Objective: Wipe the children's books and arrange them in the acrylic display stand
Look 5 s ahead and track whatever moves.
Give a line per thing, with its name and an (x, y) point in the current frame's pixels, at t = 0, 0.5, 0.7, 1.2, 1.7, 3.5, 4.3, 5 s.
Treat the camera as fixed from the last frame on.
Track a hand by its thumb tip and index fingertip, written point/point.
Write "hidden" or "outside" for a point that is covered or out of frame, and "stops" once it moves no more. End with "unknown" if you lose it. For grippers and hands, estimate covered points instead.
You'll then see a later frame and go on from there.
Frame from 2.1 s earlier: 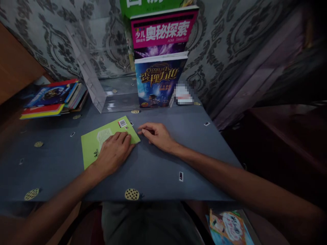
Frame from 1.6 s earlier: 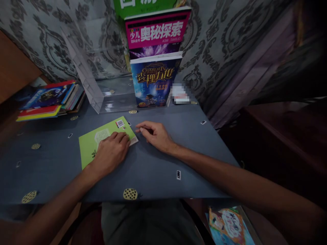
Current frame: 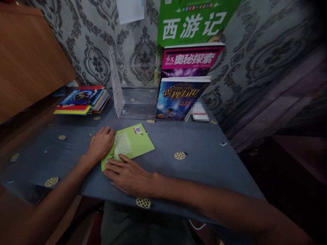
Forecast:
light green book with a girl on the cover: (126, 146) (136, 153) (144, 153) (144, 154) (145, 154) (160, 119) (167, 117) (177, 107)
left hand: (115, 134)/(114, 135) (120, 152)/(126, 146) (123, 160)/(134, 154) (125, 155)/(143, 154) (129, 149)/(142, 143) (141, 115)/(149, 116) (148, 112)/(149, 111) (164, 101)/(163, 106)
right hand: (110, 181)/(105, 174) (144, 173)/(138, 159) (152, 158)/(146, 148) (149, 136)/(144, 130) (151, 141)/(147, 133) (175, 131)/(174, 124) (181, 127)/(178, 123) (192, 117)/(192, 109)

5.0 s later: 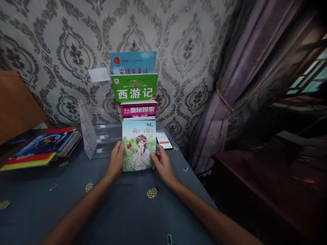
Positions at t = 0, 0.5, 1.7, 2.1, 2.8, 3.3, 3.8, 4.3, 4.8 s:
light green book with a girl on the cover: (139, 145) (141, 129) (142, 131) (141, 136) stops
left hand: (126, 142)/(128, 145) (128, 128)/(129, 131) (124, 131)/(126, 133) (125, 132)/(125, 135) (127, 135)/(125, 135) (126, 135)/(126, 136) stops
right hand: (151, 153)/(151, 144) (153, 137)/(152, 132) (152, 137)/(152, 134) (152, 138)/(153, 130) (153, 138)/(151, 134) stops

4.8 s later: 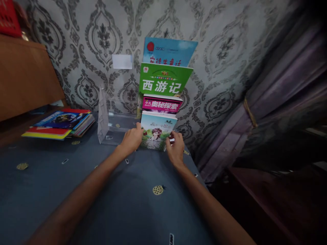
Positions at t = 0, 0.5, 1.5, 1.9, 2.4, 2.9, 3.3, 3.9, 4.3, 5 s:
blue book with Earth on the cover: (61, 120) (61, 120) (61, 120) (61, 120) (55, 120) (61, 120) (60, 121) (63, 140) (85, 168) (104, 178)
left hand: (142, 131)/(140, 129) (142, 131)/(139, 130) (137, 132)/(133, 128) (113, 120)/(114, 121) (82, 118)/(78, 117) (81, 125)/(67, 122) (75, 128)/(70, 129) (69, 155)/(69, 152) (98, 188)/(95, 189) (94, 168)/(98, 165)
right hand: (168, 138)/(167, 133) (169, 137)/(168, 130) (173, 134)/(182, 123) (144, 151)/(138, 149) (129, 168)/(123, 170) (130, 168)/(125, 170) (130, 168)/(125, 169) (130, 168)/(125, 169) (129, 168)/(125, 169) (124, 176)/(119, 173)

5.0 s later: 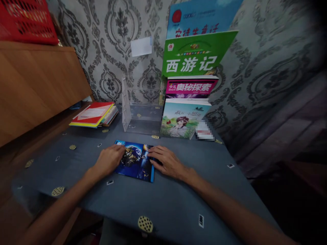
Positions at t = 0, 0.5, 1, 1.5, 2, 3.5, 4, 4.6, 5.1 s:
blue book with Earth on the cover: (133, 160) (131, 160) (124, 171) (120, 170) (122, 175) (125, 172) (124, 172) stops
left hand: (123, 152)/(126, 150) (118, 145)/(121, 142) (132, 145)/(136, 144) (116, 152)/(116, 147) (117, 153)/(118, 145) (138, 157)/(143, 151) (138, 156)/(143, 151) (136, 154)/(140, 149) (140, 180)/(141, 161)
right hand: (151, 160)/(146, 157) (150, 160)/(146, 154) (143, 204)/(138, 189) (133, 173)/(127, 170) (119, 153)/(113, 151) (150, 158)/(141, 155) (130, 224)/(124, 223) (122, 210)/(117, 211) (149, 151)/(143, 145)

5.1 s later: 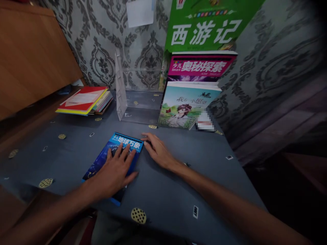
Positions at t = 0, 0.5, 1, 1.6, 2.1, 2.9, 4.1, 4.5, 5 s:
blue book with Earth on the cover: (114, 164) (116, 146) (116, 149) (116, 150) (116, 150) (118, 149) (144, 149) stops
left hand: (135, 172)/(137, 152) (133, 158)/(141, 150) (140, 156)/(141, 150) (141, 155)/(141, 150) (140, 155)/(141, 149) (99, 154)/(101, 146) (126, 171)/(134, 164) stops
right hand: (145, 142)/(139, 135) (152, 152)/(147, 144) (153, 153)/(147, 143) (154, 154)/(148, 142) (153, 155)/(146, 142) (149, 164)/(139, 158) (168, 158)/(161, 152) (149, 178)/(138, 172) (147, 183)/(135, 175)

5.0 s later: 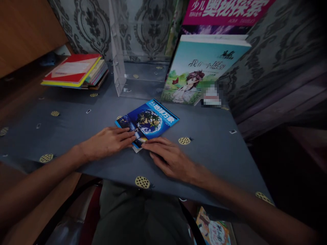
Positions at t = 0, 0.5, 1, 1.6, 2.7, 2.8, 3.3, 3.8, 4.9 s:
blue book with Earth on the cover: (147, 123) (147, 124) (147, 123) (148, 125) (149, 133) (150, 133) (162, 130) (165, 132) (175, 102)
left hand: (127, 144)/(137, 141) (127, 145)/(136, 141) (128, 145)/(137, 139) (139, 118)/(140, 111) (150, 108)/(148, 108) (151, 108)/(148, 108) (154, 108)/(149, 105) (156, 109)/(154, 108) (158, 111)/(159, 103)
right hand: (152, 154)/(139, 148) (148, 158)/(135, 153) (141, 165)/(133, 163) (162, 133)/(155, 127) (163, 129)/(167, 112) (164, 127)/(168, 111) (179, 117)/(178, 104) (183, 114)/(179, 106) (194, 114)/(194, 113)

